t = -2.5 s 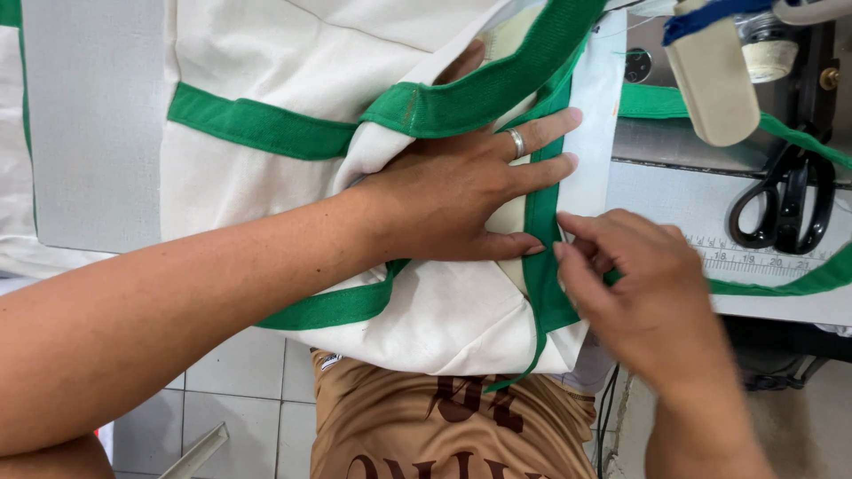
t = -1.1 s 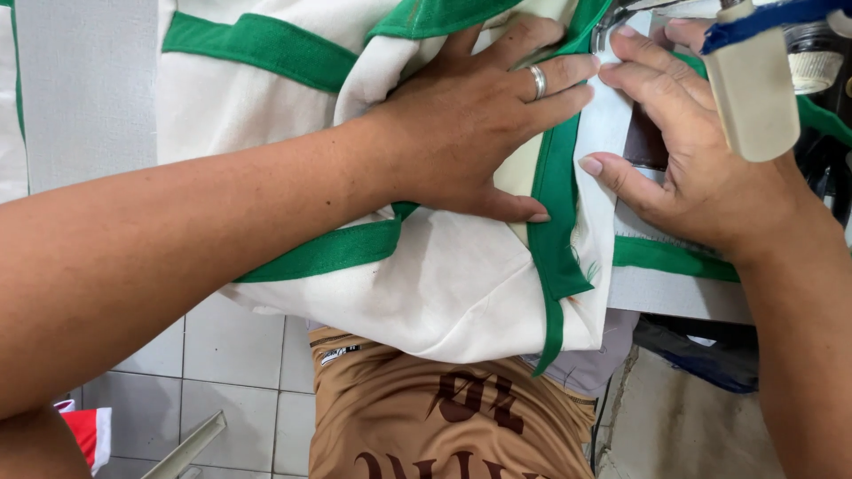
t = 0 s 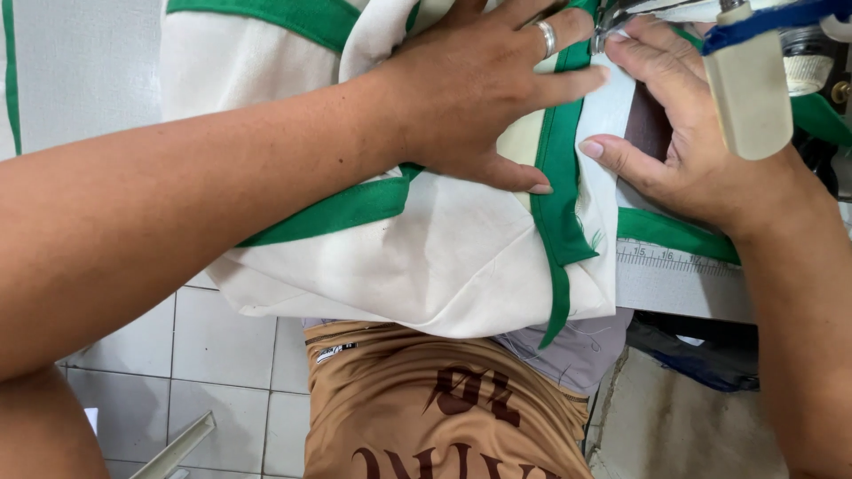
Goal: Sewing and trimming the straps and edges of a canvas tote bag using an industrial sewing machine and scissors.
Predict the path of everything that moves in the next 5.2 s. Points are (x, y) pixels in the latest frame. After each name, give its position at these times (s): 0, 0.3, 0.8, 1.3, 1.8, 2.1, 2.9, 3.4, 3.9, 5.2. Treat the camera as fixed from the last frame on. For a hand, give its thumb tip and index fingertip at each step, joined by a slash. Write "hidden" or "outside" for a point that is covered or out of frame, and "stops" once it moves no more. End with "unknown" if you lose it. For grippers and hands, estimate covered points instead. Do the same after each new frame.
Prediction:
cream canvas tote bag with green straps: (393, 120) (389, 118) (401, 131) (399, 164) (411, 172) (409, 167) (406, 168) stops
left hand: (543, 184)/(598, 67) (542, 176)/(596, 61) (497, 267)/(497, 144) (508, 312)/(550, 293) (569, 205)/(626, 207) (484, 275)/(541, 218) (462, 259)/(458, 197) (507, 284)/(582, 234) (489, 289)/(529, 229) (494, 290)/(561, 243)
right hand: (596, 152)/(615, 39) (592, 144)/(614, 34) (517, 361)/(535, 245) (518, 383)/(510, 388) (507, 387)/(517, 356) (582, 303)/(586, 300) (573, 373)/(563, 377) (570, 287)/(583, 281) (552, 290)/(578, 292) (599, 280)/(609, 264)

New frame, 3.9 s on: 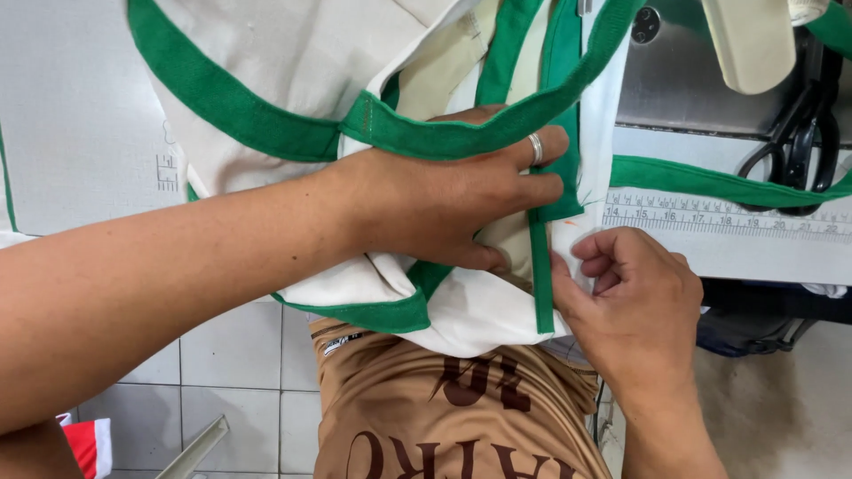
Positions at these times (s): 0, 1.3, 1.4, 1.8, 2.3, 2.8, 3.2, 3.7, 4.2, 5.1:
left hand: (492, 265)/(528, 199) (497, 265)/(561, 212) (500, 264)/(560, 213) (500, 267)/(552, 216) (500, 263)/(537, 216) (497, 268)/(543, 216) (495, 265)/(543, 220) (545, 253)/(526, 230) (534, 204)/(533, 215) (529, 235)/(548, 220)
right hand: (556, 262)/(582, 261) (602, 246)/(611, 229) (577, 248)/(574, 234) (591, 259)/(579, 234) (583, 259)/(578, 232) (567, 261)/(563, 242) (569, 260)/(561, 244) (569, 261)/(556, 248) (557, 278)/(553, 256) (580, 179)/(592, 95)

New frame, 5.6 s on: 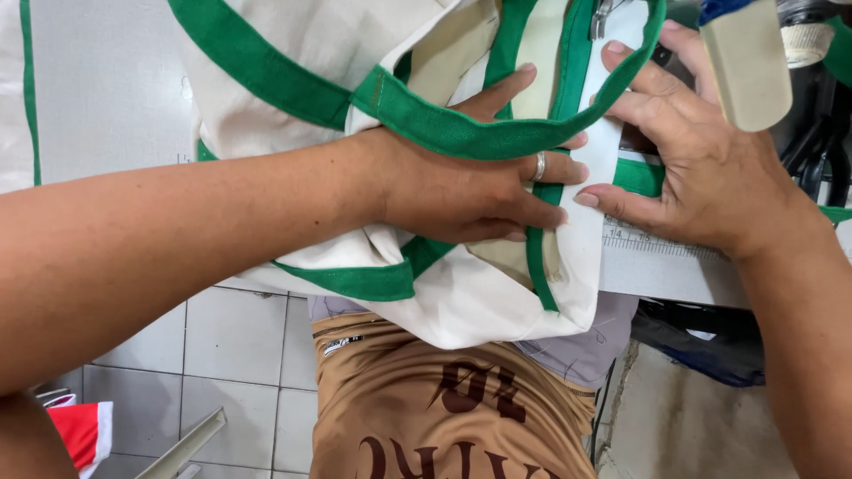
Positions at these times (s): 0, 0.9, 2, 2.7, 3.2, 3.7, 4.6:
cream canvas tote bag with green straps: (402, 140) (404, 119) (415, 92) (417, 74) (419, 65) (402, 50) (398, 103)
left hand: (518, 230)/(546, 222) (518, 198)/(552, 185) (541, 158)/(582, 136) (539, 124)/(594, 108) (532, 114)/(585, 96) (440, 88)/(469, 1) (636, 379)/(646, 359)
right hand: (589, 198)/(588, 100) (598, 174)/(602, 76) (606, 128)/(605, 73) (620, 100)/(624, 52) (619, 74)/(631, 26) (611, 120)/(602, 99) (511, 331)/(504, 311)

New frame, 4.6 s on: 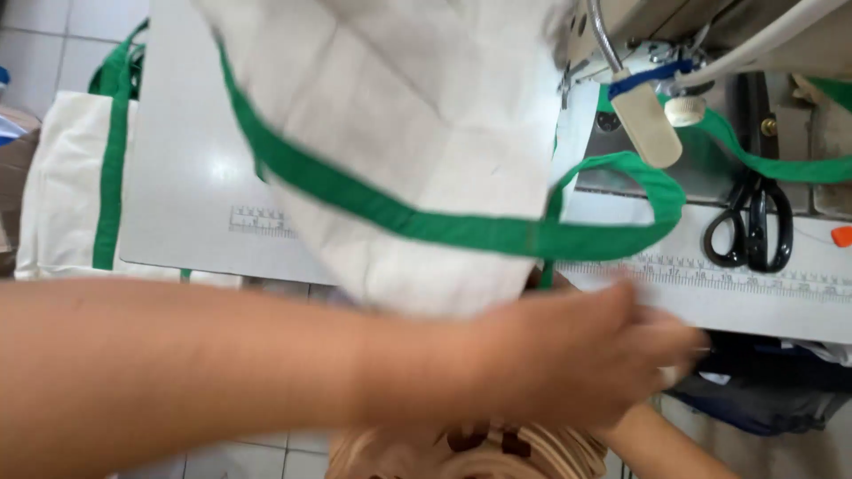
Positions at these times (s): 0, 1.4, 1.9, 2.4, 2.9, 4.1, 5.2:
cream canvas tote bag with green straps: (406, 153) (392, 154) (405, 152) (408, 155) (413, 156) (407, 159) (386, 148)
left hand: (616, 372)/(625, 356) (309, 304)/(274, 334) (536, 192)/(509, 192) (555, 151)/(527, 175) (544, 150)/(521, 174) (585, 200)/(553, 190) (514, 244)/(550, 197)
right hand: (508, 343)/(501, 326) (531, 333)/(529, 331) (537, 342)/(530, 333) (646, 323)/(635, 321) (549, 256)/(571, 260) (579, 242)/(590, 242) (563, 203)/(568, 156)

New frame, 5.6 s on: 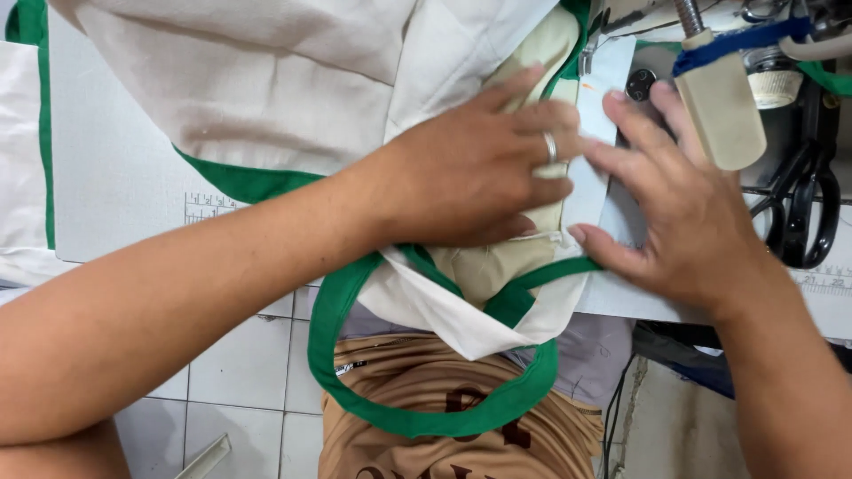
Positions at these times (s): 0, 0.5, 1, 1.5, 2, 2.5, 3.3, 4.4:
cream canvas tote bag with green straps: (366, 122) (363, 125) (367, 130) (369, 133) (373, 136) (376, 148) (377, 147) (358, 153)
left hand: (518, 230)/(550, 187) (531, 247)/(577, 195) (534, 244)/(559, 218) (543, 258)/(554, 245) (564, 195)/(525, 227) (614, 219)/(583, 236) (590, 227)/(572, 227) (548, 272)/(549, 204)
right hand: (576, 233)/(580, 141) (562, 325)/(544, 314) (567, 317)/(548, 306) (567, 329)/(547, 311) (581, 307)/(562, 293) (574, 312)/(565, 305) (574, 310)/(557, 311) (607, 155)/(630, 188)

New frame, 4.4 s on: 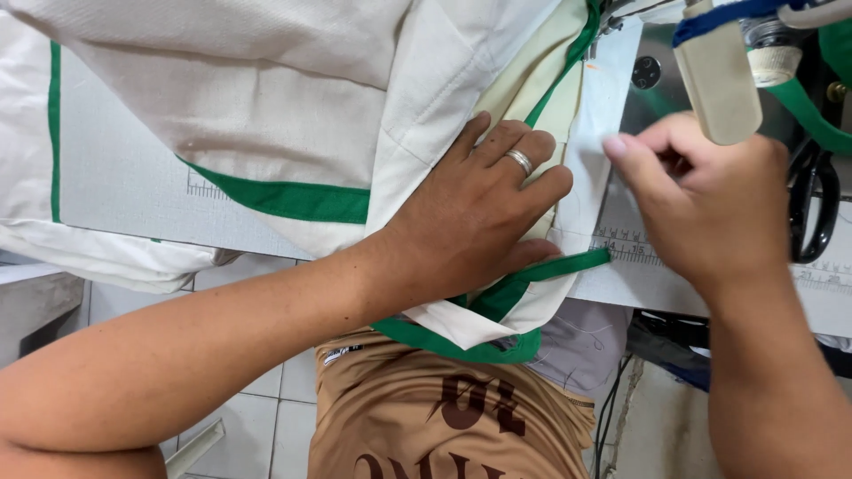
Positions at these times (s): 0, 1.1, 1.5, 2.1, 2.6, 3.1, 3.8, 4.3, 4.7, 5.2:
cream canvas tote bag with green straps: (366, 126) (368, 128) (360, 120) (360, 101) (358, 89) (358, 82) (349, 94) stops
left hand: (551, 254)/(554, 182) (551, 253)/(570, 170) (544, 243)/(566, 162) (552, 216)/(567, 135) (556, 193)/(568, 114) (561, 179)/(573, 89) (542, 155)/(558, 157) (542, 150)/(546, 158) (538, 146)/(539, 157) (570, 164)/(562, 149)
right hand: (614, 138)/(636, 173) (574, 208)/(580, 186) (578, 179)/(587, 126) (582, 162)/(596, 101) (584, 137)/(602, 76) (589, 125)/(604, 58) (599, 117)/(611, 46) (600, 97)/(614, 112) (699, 220)/(706, 233) (588, 152)/(587, 123)

